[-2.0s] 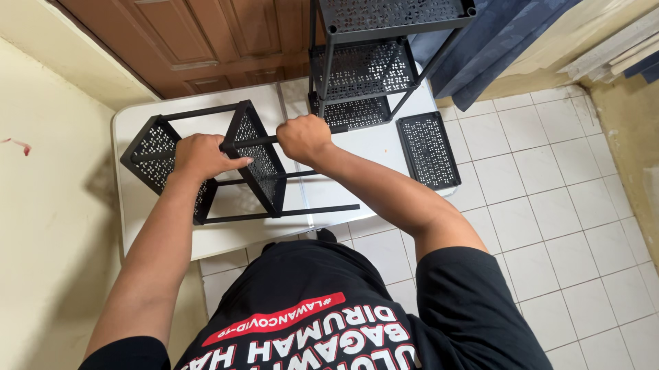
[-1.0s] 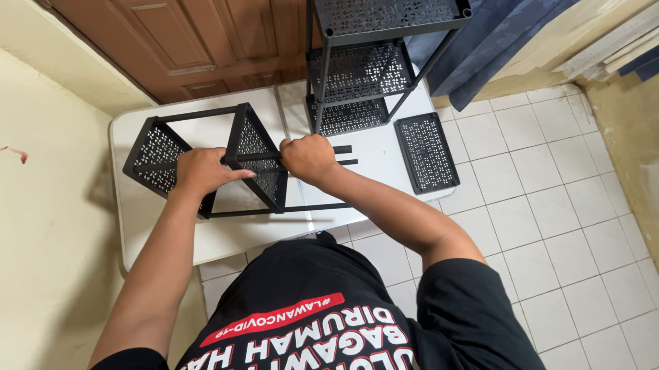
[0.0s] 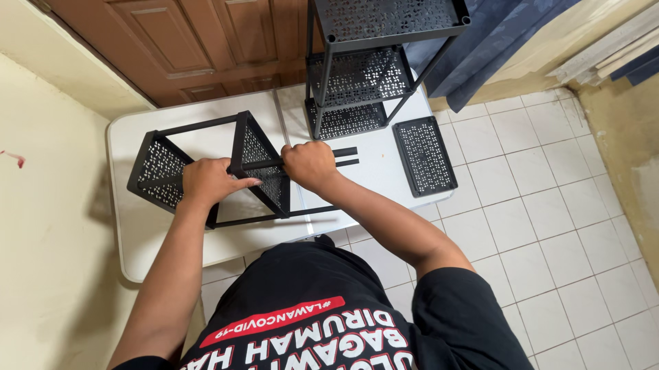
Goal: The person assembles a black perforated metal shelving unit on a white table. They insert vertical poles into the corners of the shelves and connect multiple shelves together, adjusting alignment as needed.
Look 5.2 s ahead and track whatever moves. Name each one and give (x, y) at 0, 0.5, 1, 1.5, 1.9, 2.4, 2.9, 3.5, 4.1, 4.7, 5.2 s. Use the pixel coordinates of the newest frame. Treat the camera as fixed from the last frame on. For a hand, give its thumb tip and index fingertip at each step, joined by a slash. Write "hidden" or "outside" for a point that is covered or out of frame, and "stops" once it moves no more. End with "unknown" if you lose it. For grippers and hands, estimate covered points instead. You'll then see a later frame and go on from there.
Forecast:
black two-tier perforated shelf unit: (214, 173) (213, 170) (220, 169) (219, 164) (232, 167) (234, 166) (215, 161) (220, 166) (218, 158) stops
black pole: (300, 158) (298, 163) (302, 165) (311, 163) (365, 158) (365, 144) (314, 132) (267, 122) (273, 131) (344, 141) (390, 172)
black pole: (318, 210) (318, 210) (326, 206) (316, 199) (338, 189) (339, 175) (292, 169) (259, 164) (259, 164) (281, 191) (289, 151)
left hand: (260, 186)/(234, 182) (259, 189)/(232, 184) (263, 189)/(240, 182) (259, 183)/(232, 181) (242, 180)/(217, 185) (213, 182)/(205, 181) (178, 181)/(149, 168) (179, 193)/(151, 174) (217, 184)/(213, 174) (293, 200)/(291, 195) (378, 169)/(370, 148)
right hand: (286, 164)/(294, 159) (286, 175)/(298, 171) (284, 177)/(299, 170) (302, 162)/(303, 160) (344, 153)/(353, 151) (356, 156)/(360, 161) (296, 148)/(306, 157) (249, 139)/(265, 151) (254, 152)/(270, 151) (337, 157)/(335, 149) (393, 186)/(389, 173)

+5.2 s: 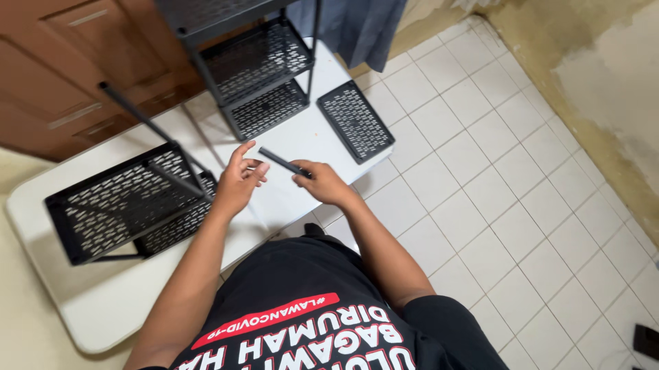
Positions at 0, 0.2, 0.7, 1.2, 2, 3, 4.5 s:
black pole: (287, 164) (292, 163) (298, 142) (310, 147) (380, 123) (355, 110) (344, 128)
left hand: (268, 167)/(258, 147) (284, 150)/(284, 148) (255, 117)/(258, 121) (273, 145)/(277, 148) (286, 121)/(286, 121) (310, 118)/(310, 117) (315, 120)/(315, 106)
right hand: (293, 178)/(288, 166) (307, 177)/(301, 166) (348, 146)/(345, 142) (334, 131)/(329, 128) (379, 114)/(381, 111) (361, 109)/(366, 105) (357, 127)/(357, 121)

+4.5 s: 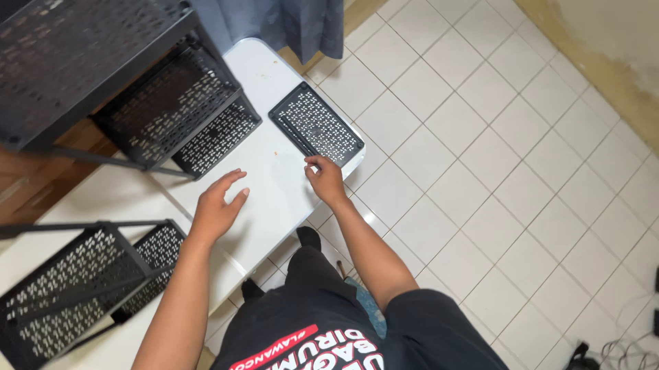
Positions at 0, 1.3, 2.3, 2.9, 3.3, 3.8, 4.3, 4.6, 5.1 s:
black pole: (82, 298) (82, 298) (81, 301) (94, 286) (77, 293) (56, 316) (43, 324) (55, 322) (57, 312)
left hand: (246, 192)/(243, 173) outside (71, 351)/(41, 332) (96, 331)/(81, 293) (89, 330)/(83, 291) (85, 331)/(78, 293) (85, 335)/(79, 293) (86, 335)/(79, 294) (92, 333)/(83, 292)
right hand: (307, 167)/(306, 159) (111, 310)/(98, 297) (32, 318)/(64, 327) (48, 298)/(77, 314) (27, 315)/(60, 316) outside/(33, 336) outside outside/(25, 343) outside/(33, 327)

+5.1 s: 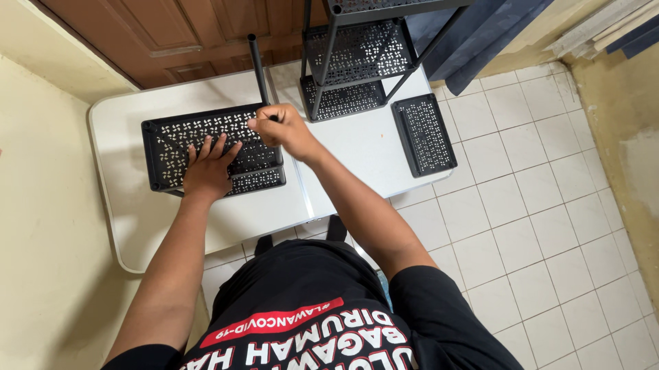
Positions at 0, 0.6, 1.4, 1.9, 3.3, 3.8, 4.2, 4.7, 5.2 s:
left hand: (226, 180)/(241, 144) (226, 180)/(241, 144) (250, 180)/(247, 160) (251, 180)/(245, 158) stops
right hand: (250, 121)/(273, 134) (256, 123)/(277, 141) (262, 114)/(272, 138) (259, 110)/(265, 131) (255, 116)/(268, 137) (260, 116)/(271, 145) (257, 128)/(281, 134) stops

